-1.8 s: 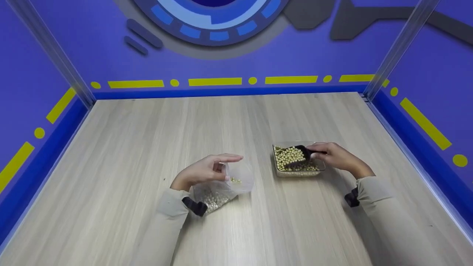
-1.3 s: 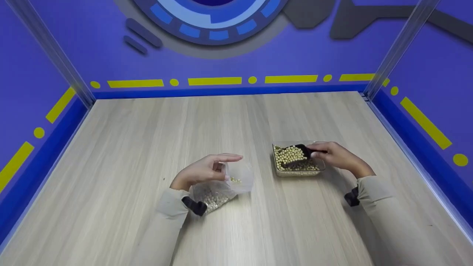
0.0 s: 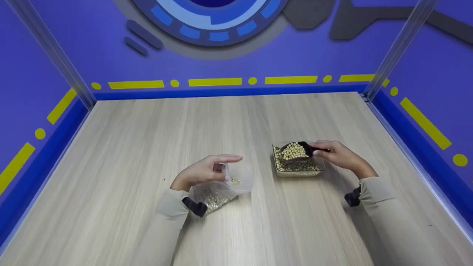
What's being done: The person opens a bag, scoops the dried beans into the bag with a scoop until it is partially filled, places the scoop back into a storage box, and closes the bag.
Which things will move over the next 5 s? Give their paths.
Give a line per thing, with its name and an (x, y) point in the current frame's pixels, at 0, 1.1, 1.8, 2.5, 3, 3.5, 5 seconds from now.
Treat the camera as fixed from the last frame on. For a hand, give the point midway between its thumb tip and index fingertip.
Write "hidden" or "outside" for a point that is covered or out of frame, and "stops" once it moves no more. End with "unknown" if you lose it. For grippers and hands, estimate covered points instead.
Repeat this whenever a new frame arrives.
black plastic scoop: (299, 151) (282, 152) (265, 157) (260, 162) stops
right hand: (312, 151) (294, 151) (279, 156) (273, 160) stops

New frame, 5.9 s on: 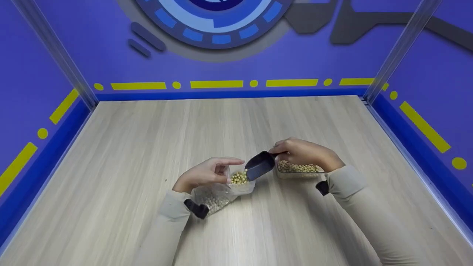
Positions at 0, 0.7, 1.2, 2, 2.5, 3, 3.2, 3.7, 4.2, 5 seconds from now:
black plastic scoop: (262, 164) (269, 157) (283, 147) (307, 144) (312, 146) (313, 148) (313, 149) (309, 152) (308, 152) (303, 153)
right hand: (274, 160) (281, 154) (296, 146) (319, 143) (324, 144) (324, 147) (323, 148) (320, 150) (318, 149) (313, 152)

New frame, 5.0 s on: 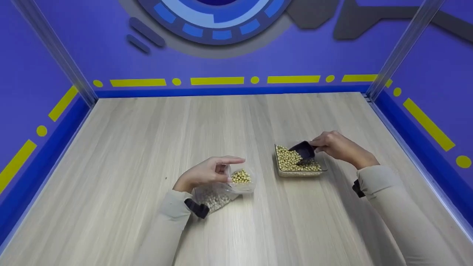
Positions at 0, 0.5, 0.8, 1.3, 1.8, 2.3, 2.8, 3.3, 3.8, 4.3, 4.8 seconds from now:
right hand: (314, 150) (314, 152) (312, 154) (309, 156) (308, 156) (306, 156) (306, 157) (307, 155) (309, 154) stops

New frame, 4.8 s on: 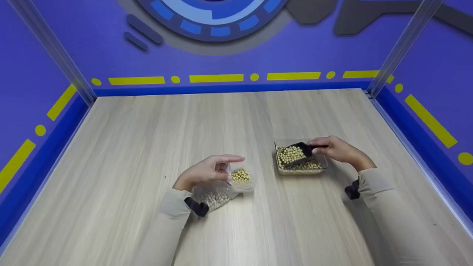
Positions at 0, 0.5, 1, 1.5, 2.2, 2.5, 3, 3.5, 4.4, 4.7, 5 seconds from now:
black plastic scoop: (299, 153) (299, 152) (302, 146) (298, 145) (284, 148) (276, 149) (269, 149) stops
clear plastic bag: (225, 188) (225, 189) (225, 189) (226, 189) (225, 189) (226, 187) (229, 182) stops
left hand: (239, 172) (239, 172) (239, 172) (239, 172) (240, 172) (239, 170) (241, 162) stops
right hand: (311, 151) (311, 150) (315, 146) (311, 144) (296, 147) (290, 147) (284, 146) stops

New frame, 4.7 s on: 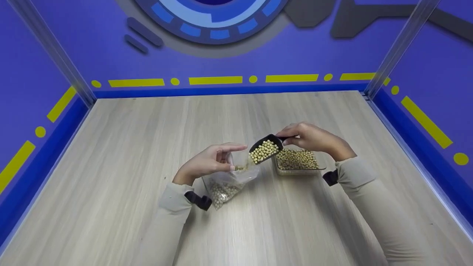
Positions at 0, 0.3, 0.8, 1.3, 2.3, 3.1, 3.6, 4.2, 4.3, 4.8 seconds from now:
black plastic scoop: (268, 148) (268, 148) (268, 149) (270, 147) (299, 143) (314, 145) (316, 148) (313, 154) stops
right hand: (282, 144) (282, 145) (282, 145) (283, 143) (311, 140) (323, 142) (325, 144) (322, 154) stops

